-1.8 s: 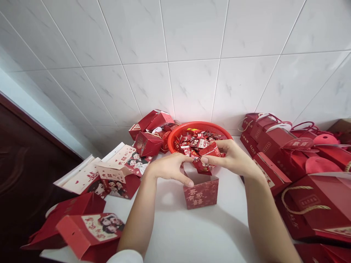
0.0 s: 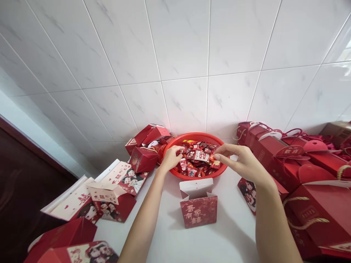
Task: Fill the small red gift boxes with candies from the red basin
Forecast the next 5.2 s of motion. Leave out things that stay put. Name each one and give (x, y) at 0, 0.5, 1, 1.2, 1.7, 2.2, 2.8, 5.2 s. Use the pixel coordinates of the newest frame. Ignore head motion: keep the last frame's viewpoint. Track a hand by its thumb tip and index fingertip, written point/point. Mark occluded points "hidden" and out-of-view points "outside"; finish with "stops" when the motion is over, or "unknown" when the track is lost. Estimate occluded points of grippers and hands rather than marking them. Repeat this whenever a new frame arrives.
red gift box with gold characters: (199, 208) (199, 208) (199, 208) (199, 208) (199, 208) (201, 213) (199, 197) outside
left hand: (181, 154)/(186, 149) (187, 157)/(190, 151) (189, 149)/(193, 148) (192, 150)/(195, 150) (195, 158)/(201, 161) (193, 205)/(196, 188) (192, 179)/(200, 171) (222, 227)/(232, 229)
right hand: (214, 155)/(215, 159) (211, 154)/(212, 160) (212, 158)/(213, 162) (213, 159)/(214, 163) (211, 162)/(211, 166) (211, 172)/(211, 173) (208, 185)/(208, 181) (278, 113)/(281, 113)

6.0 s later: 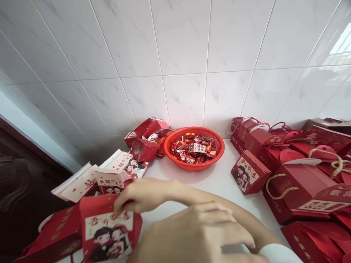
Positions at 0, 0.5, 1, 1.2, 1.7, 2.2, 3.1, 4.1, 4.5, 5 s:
red gift box with couple picture: (110, 230) (189, 189) (178, 184) (178, 184) (191, 188) stops
handful of red wrapped candies: hidden hidden hidden hidden hidden hidden (197, 143) (207, 139) stops
left hand: outside (179, 153)/(176, 146) (187, 171)/(187, 158) (183, 174)/(184, 167) (191, 174)/(190, 169) (185, 154)/(184, 152) (195, 154)/(193, 143) (199, 166)/(205, 160) (199, 162)/(201, 161) (196, 147)/(195, 146)
right hand: (127, 207)/(118, 222) (185, 169)/(183, 176) (192, 174)/(182, 167) (195, 173)/(186, 169) (192, 155)/(194, 157) unknown

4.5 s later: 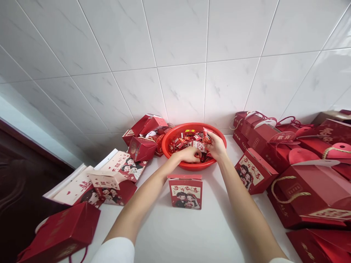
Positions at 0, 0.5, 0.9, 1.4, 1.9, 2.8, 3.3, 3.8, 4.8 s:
left hand: (198, 161)/(201, 160) (195, 146)/(194, 144) (196, 159)/(196, 162) (193, 166)/(194, 161) (192, 166)/(194, 164) (196, 155)/(197, 156) (197, 141)/(198, 139) (193, 138)/(194, 136) (197, 148)/(195, 154)

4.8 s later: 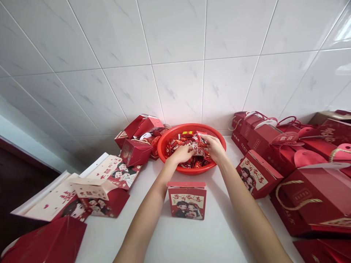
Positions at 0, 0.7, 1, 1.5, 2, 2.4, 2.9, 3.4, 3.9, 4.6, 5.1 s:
handful of red wrapped candies: (202, 141) (203, 140) (203, 142) (205, 140) (206, 140) (206, 139) (205, 139) (206, 139) (206, 139) (205, 138) (210, 138)
left hand: (195, 151)/(193, 157) (192, 163)/(196, 160) (193, 162)/(201, 156) (192, 144)/(196, 138) (191, 155)/(196, 154) (190, 158)/(193, 143) (194, 156)/(194, 153) (193, 153)/(193, 159) (188, 153)/(189, 153) (189, 157)/(190, 157) (193, 165)/(195, 151)
right hand: (200, 136)/(201, 138) (201, 135)/(200, 137) (200, 135)/(200, 136) (204, 134)/(204, 136) (204, 133)/(204, 135) (204, 133)/(204, 135) (203, 134)/(204, 136) (204, 133)/(204, 136) (204, 133)/(204, 136) (204, 133)/(204, 135) (210, 130)/(210, 132)

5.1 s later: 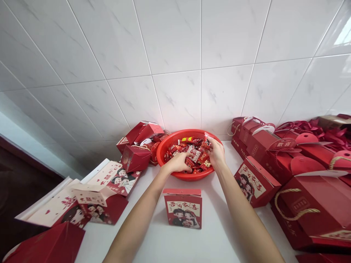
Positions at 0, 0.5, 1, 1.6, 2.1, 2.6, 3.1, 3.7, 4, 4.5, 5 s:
handful of red wrapped candies: (207, 144) (203, 144) (210, 143) (212, 143) (202, 145) (204, 144) (206, 144) (206, 144) (207, 144) (204, 145) (200, 146)
left hand: (190, 171)/(193, 156) (193, 142)/(194, 139) (187, 139)/(191, 136) (196, 149)/(201, 140) (190, 144)/(196, 145) (189, 172)/(196, 172) (195, 174)/(201, 166) (191, 159)/(194, 152) (191, 147)/(191, 146) (192, 153)/(192, 146) (188, 144)/(185, 146)
right hand: (206, 137)/(207, 138) (203, 139)/(201, 138) (210, 137)/(210, 138) (213, 139)/(213, 138) (202, 139)/(201, 139) (203, 139)/(204, 139) (205, 139)/(206, 140) (206, 139)/(207, 139) (206, 139)/(207, 138) (203, 140)/(203, 140) (196, 143)/(196, 143)

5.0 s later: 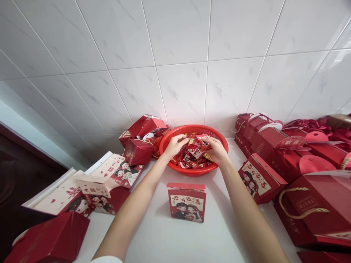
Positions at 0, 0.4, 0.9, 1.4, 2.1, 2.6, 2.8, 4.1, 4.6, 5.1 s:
red gift box with couple picture: (187, 204) (187, 204) (187, 204) (187, 204) (187, 204) (189, 199) (195, 187) stops
handful of red wrapped candies: (205, 142) (204, 142) (205, 142) (204, 140) (206, 138) (211, 135) (214, 134) (197, 171) (202, 157) (202, 154)
left hand: (192, 140)/(188, 141) (193, 140)/(192, 140) (195, 149)/(192, 136) (193, 148)/(190, 137) (181, 174)/(185, 171) (185, 181)/(192, 181) (185, 177)/(192, 169) (189, 204)/(198, 166) (189, 196)/(199, 170) (198, 179)/(200, 166)
right hand: (201, 138)/(200, 138) (201, 138)/(202, 139) (201, 138)/(201, 139) (203, 137)/(203, 138) (205, 135)/(204, 135) (212, 131)/(210, 132) (216, 131)/(214, 132) (201, 177)/(193, 173) (202, 162)/(200, 158) (202, 154)/(203, 151)

